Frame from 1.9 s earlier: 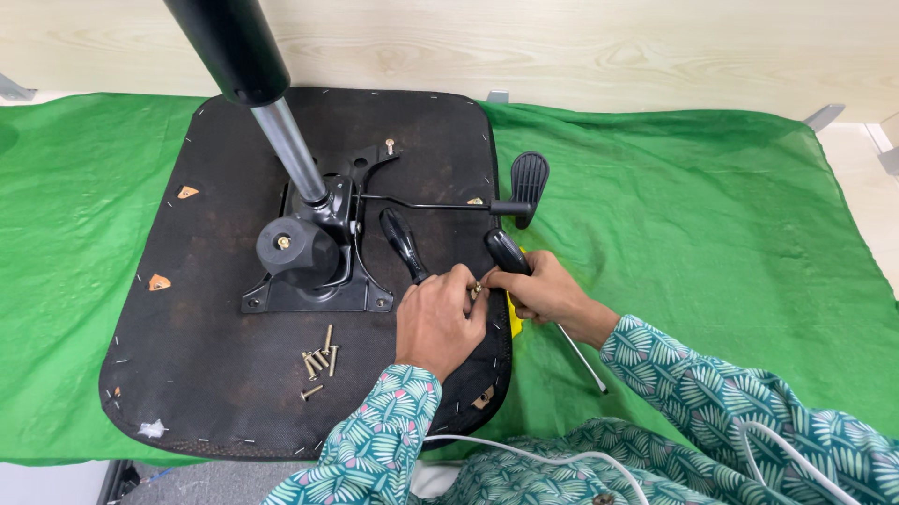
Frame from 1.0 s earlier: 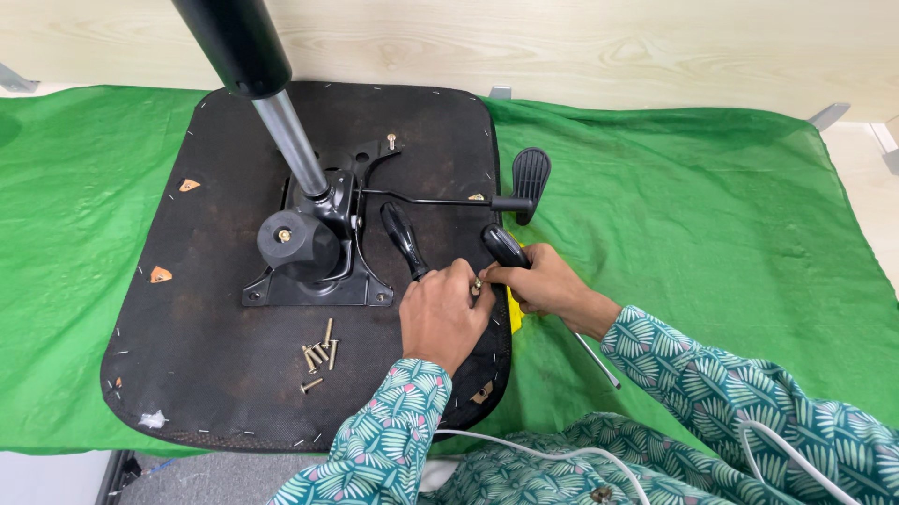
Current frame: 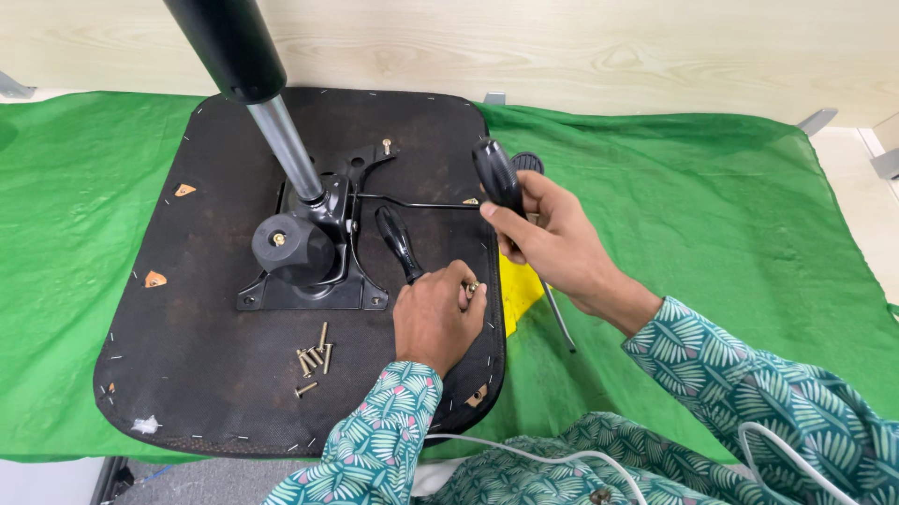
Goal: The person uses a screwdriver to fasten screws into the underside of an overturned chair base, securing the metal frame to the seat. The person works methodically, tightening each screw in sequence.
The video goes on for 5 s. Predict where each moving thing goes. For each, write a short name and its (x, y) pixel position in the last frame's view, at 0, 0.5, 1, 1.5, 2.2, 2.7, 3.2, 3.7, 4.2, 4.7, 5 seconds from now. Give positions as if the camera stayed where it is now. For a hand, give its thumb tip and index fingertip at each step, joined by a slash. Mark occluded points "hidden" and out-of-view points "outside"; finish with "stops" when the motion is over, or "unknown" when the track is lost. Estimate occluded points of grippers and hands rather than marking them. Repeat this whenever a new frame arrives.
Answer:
long black-handled screwdriver: (510, 208) (521, 195) (515, 192) (509, 190) (515, 183) (522, 196) (496, 195) (523, 187) (514, 191) (518, 188) (497, 188)
right hand: (489, 213)/(490, 205) (510, 162)/(523, 137) (502, 173)/(526, 142) (485, 196)/(508, 143) (493, 195)/(508, 156) (498, 203)/(503, 188) (481, 216)/(484, 174) (496, 195)/(504, 179) (499, 206)/(492, 163) (490, 198)/(499, 170) (482, 205)/(490, 163)

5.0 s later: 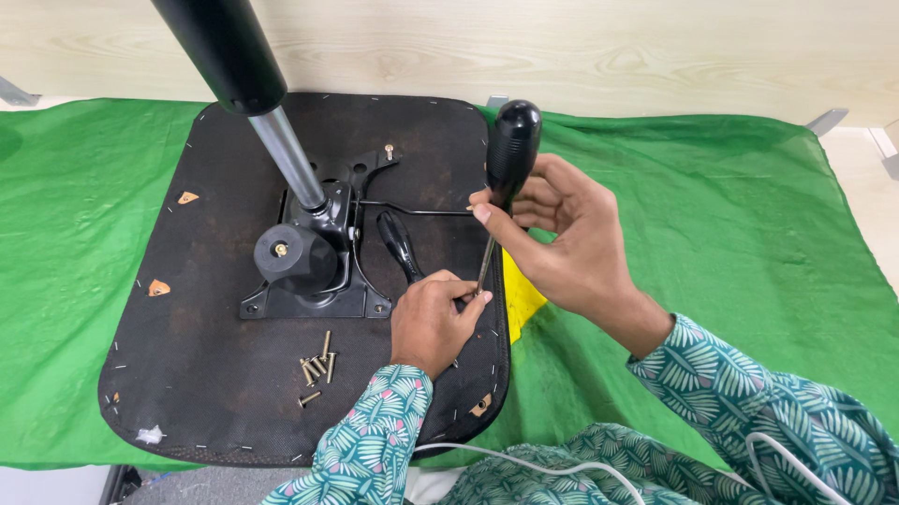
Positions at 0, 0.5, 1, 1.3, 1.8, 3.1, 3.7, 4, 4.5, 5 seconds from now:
long black-handled screwdriver: (501, 198) (509, 201) (584, 176) (515, 269) (518, 279) (516, 277) (514, 274) (516, 275) (518, 277) (536, 247)
left hand: (487, 296)/(479, 292) (487, 298)/(482, 290) (484, 302)/(480, 281) (481, 301)/(475, 295) (482, 297)/(481, 289) (484, 301)/(479, 293) (485, 298)/(474, 283) (486, 294)/(476, 291) (485, 297)/(477, 293) (473, 311)/(472, 272)
right hand: (486, 215)/(494, 173) (487, 213)/(489, 182) (537, 194)/(535, 174) (486, 276)/(496, 291) (487, 284)/(483, 292) (490, 287)/(486, 297) (490, 286)/(487, 294) (491, 284)/(489, 297) (492, 284)/(488, 296) (516, 260)/(505, 250)

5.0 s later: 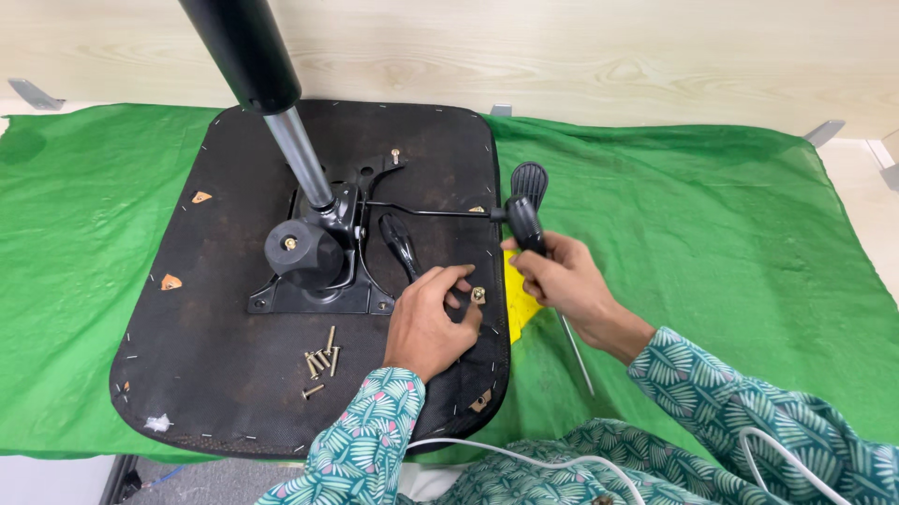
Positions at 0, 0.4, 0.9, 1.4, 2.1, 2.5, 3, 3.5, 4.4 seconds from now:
long black-handled screwdriver: (534, 247) (570, 246) (570, 324) (566, 258) (547, 215) (546, 205) (524, 257) (518, 279) (514, 280)
left hand: (473, 307)/(472, 269) (450, 333)/(458, 308) (455, 392)/(467, 379) (476, 318)/(467, 291) (484, 298)/(478, 293) (485, 298)/(478, 295) (481, 302)/(484, 286) (482, 298)/(472, 283) (483, 296)/(470, 292)
right hand: (515, 259)/(504, 250) (562, 232)/(553, 224) (587, 301)/(567, 291) (576, 242)/(573, 231) (516, 213)/(522, 204) (525, 212)/(524, 182) (498, 265)/(492, 256) (494, 281)/(489, 293) (489, 283)/(487, 298)

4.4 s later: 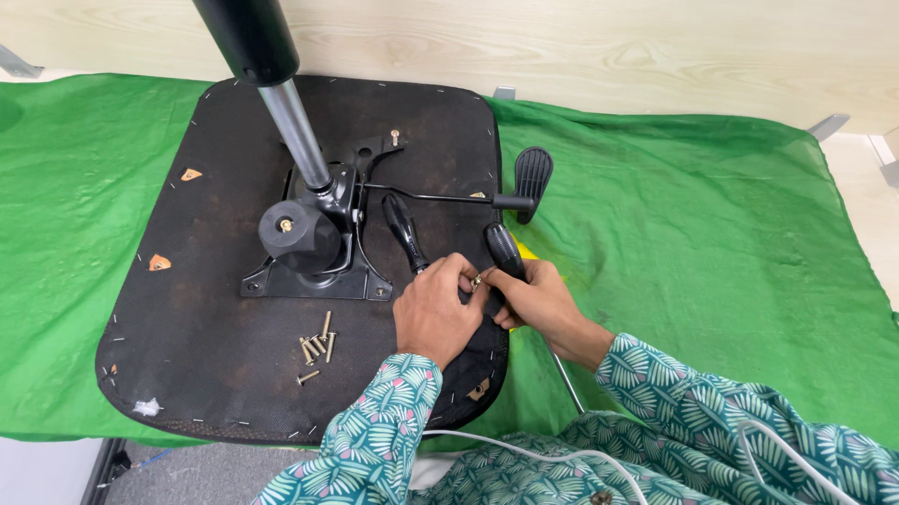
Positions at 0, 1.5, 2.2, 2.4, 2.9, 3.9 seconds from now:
long black-handled screwdriver: (514, 269) (564, 187) (560, 194) (553, 195) (543, 192) (521, 261)
right hand: (489, 271)/(487, 287) (561, 159)/(568, 136) (563, 169)/(562, 144) (551, 174)/(554, 147) (530, 177)/(530, 155) (489, 263)/(495, 277)

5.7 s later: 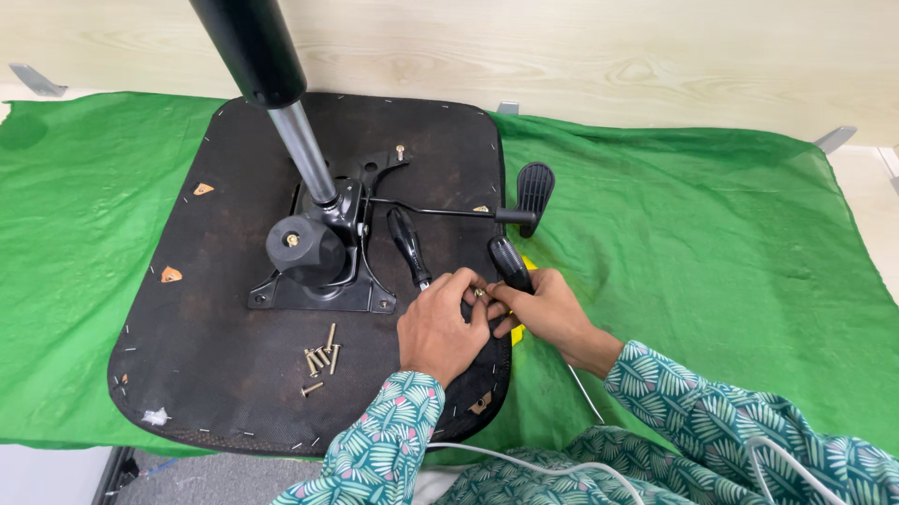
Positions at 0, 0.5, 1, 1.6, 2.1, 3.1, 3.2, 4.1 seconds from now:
long black-handled screwdriver: (520, 282) (520, 291) (526, 294) (554, 254) (527, 226) (505, 215) (496, 209) (478, 221)
right hand: (492, 287)/(488, 300) (487, 290)/(488, 306) (494, 290)/(490, 294) (534, 215)/(548, 239) (524, 174)/(535, 220) (494, 180)/(509, 221) (486, 189)/(493, 207) (461, 238)/(481, 194)

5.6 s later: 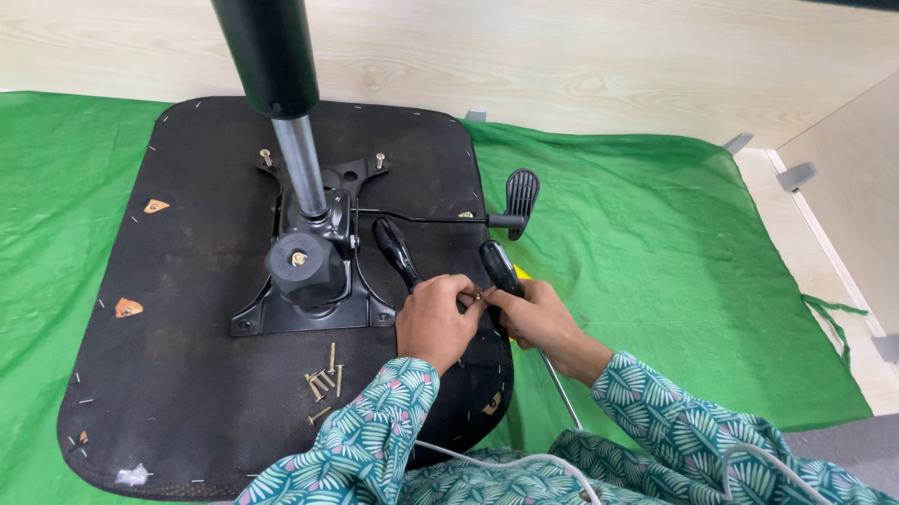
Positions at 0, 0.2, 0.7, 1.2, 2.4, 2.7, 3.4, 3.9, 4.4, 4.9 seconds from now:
long black-handled screwdriver: (508, 286) (512, 289) (503, 290) (479, 277) (403, 278) stops
shorter black-handled screwdriver: (410, 275) (410, 275) (410, 275) (395, 259) (434, 292) (465, 278) (543, 220) (524, 243) (512, 252) (518, 247)
left hand: (481, 301)/(474, 296) (482, 299)/(469, 299) (477, 305)/(472, 298) (441, 283)/(417, 283) (450, 310)/(425, 322) (476, 307)/(443, 318) (474, 333)/(469, 293) (484, 316)/(477, 306) (492, 306)/(478, 305) (497, 301)/(477, 305)
right hand: (489, 292)/(493, 309) (492, 291)/(492, 306) (488, 298)/(485, 309) (475, 296)/(487, 255) (445, 261)/(439, 295) (460, 244)/(453, 274) (560, 195)/(551, 198) (540, 229)/(529, 228) (528, 249)/(516, 239) (521, 252)/(514, 245)

